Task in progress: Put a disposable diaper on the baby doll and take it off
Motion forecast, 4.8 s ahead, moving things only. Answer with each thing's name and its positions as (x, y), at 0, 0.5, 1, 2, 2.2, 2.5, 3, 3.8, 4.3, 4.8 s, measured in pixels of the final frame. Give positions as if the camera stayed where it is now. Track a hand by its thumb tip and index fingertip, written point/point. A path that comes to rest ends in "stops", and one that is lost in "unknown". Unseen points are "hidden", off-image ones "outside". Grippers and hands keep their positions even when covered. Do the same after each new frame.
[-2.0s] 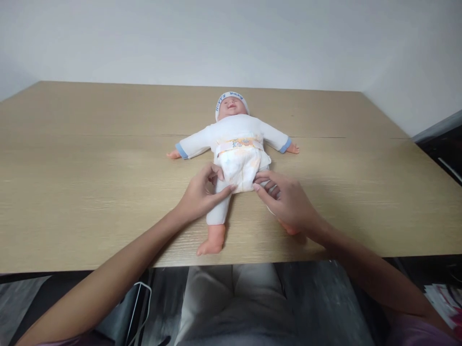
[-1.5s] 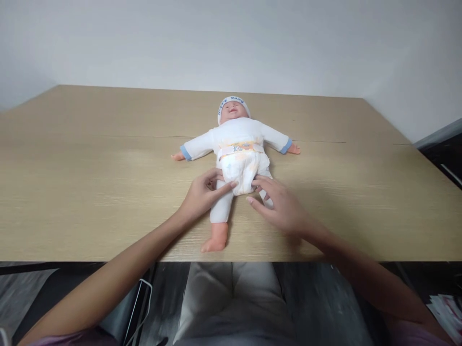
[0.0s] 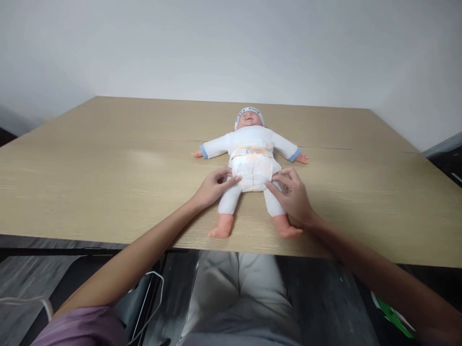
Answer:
baby doll in white outfit: (250, 144) (251, 144) (252, 145) outside outside outside outside outside outside outside
white disposable diaper: (253, 169) (251, 169) (254, 170) outside outside outside outside hidden outside outside
left hand: (242, 178)/(238, 179) (228, 159)/(224, 143) (227, 151)/(219, 146) outside outside outside outside outside outside outside
right hand: (268, 183)/(269, 183) (276, 154)/(278, 141) (275, 150)/(278, 142) unknown

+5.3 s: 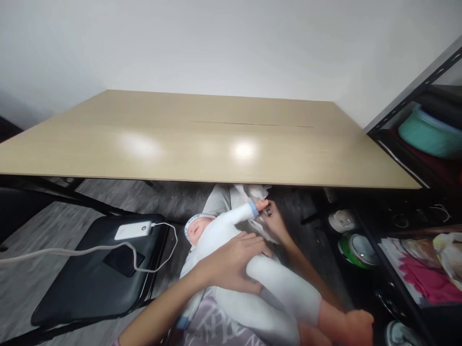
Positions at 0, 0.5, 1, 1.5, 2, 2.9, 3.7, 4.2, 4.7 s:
baby doll in white outfit: (227, 258) (228, 257) (226, 253) (229, 256) (250, 179) (240, 130) (240, 117) stops
white disposable diaper: (251, 200) (241, 200) (241, 200) (241, 200) (241, 200) (241, 200) (241, 200) (241, 200) (251, 222)
left hand: (261, 293)/(268, 262) (267, 293)/(271, 268) (256, 292)/(266, 267) (204, 267)/(200, 237) unknown
right hand: (257, 209)/(261, 202) (258, 219)/(270, 203) (236, 227)/(235, 219) (237, 215)/(238, 203) (273, 167)/(278, 168) (262, 129)/(265, 124) (266, 129)/(271, 115) (258, 208)/(255, 199) (253, 212)/(255, 217)

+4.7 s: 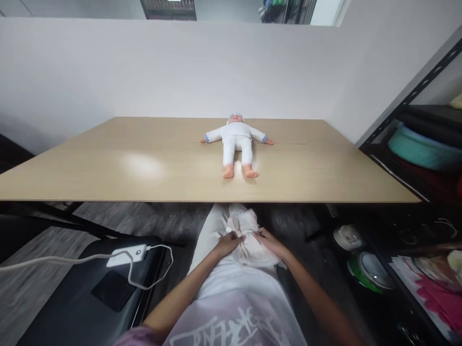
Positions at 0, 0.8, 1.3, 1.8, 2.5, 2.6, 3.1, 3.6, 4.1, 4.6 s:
baby doll in white outfit: (237, 135) (237, 135) (237, 135) (237, 135) (233, 131) (232, 127) (232, 127) (230, 124) (234, 130) (232, 130)
white disposable diaper: (250, 242) (242, 218) (232, 206) (232, 195) (235, 195) (235, 196) (234, 175) (233, 156) stops
left hand: (248, 234)/(238, 241) (238, 213)/(233, 210) (230, 218)/(227, 212) (222, 167)/(234, 152) (241, 151)/(248, 146) (241, 143)/(247, 134) (239, 117)/(242, 109) (241, 136)/(243, 124) (219, 161)/(224, 151) (215, 164)/(224, 159)
right hand: (251, 232)/(254, 236) (252, 212)/(252, 213) (230, 199)/(227, 185) (228, 199)/(225, 185) (230, 194)/(225, 178) (230, 190)/(225, 176) unknown

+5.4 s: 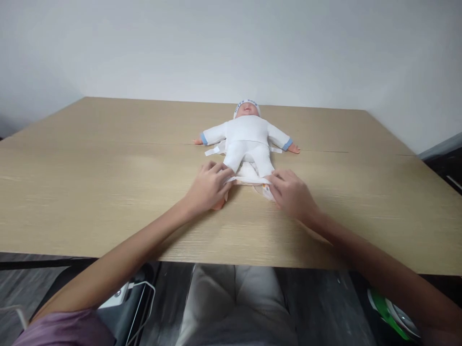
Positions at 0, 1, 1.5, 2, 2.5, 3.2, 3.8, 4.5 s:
left hand: (234, 181)/(233, 180) (239, 141)/(234, 152) (245, 137)/(244, 137) (273, 157)/(269, 154) (272, 165)/(267, 153) (231, 156)/(228, 148) (212, 154)/(207, 165) (237, 144)/(228, 153)
right hand: (270, 183)/(264, 182) (263, 145)/(265, 153) (284, 164)/(287, 164) (278, 169)/(286, 171) (280, 153)/(289, 162) (266, 168)/(259, 155) (233, 161)/(233, 156) (241, 150)/(235, 144)

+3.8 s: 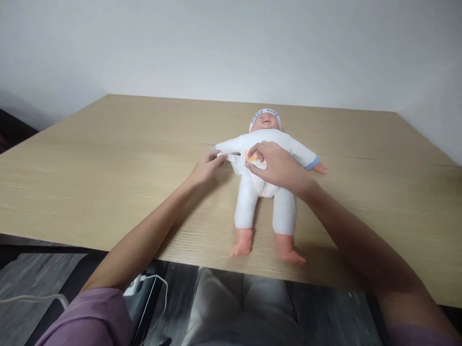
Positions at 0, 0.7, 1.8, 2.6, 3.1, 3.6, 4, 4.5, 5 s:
left hand: (228, 156)/(222, 166) (257, 147)/(245, 155) (261, 193)/(253, 194) (261, 191)/(257, 192) (260, 187)/(253, 185) (260, 186)/(245, 174) (260, 180)/(258, 181) (255, 178)/(253, 178) (252, 181)/(247, 176)
right hand: (250, 164)/(250, 158) (259, 153)/(252, 145) (270, 201)/(269, 195) (270, 196)/(275, 194) (270, 196)/(276, 193) (279, 188)/(284, 187) (278, 188)/(280, 189) (276, 188)/(281, 193) (284, 189)/(284, 186)

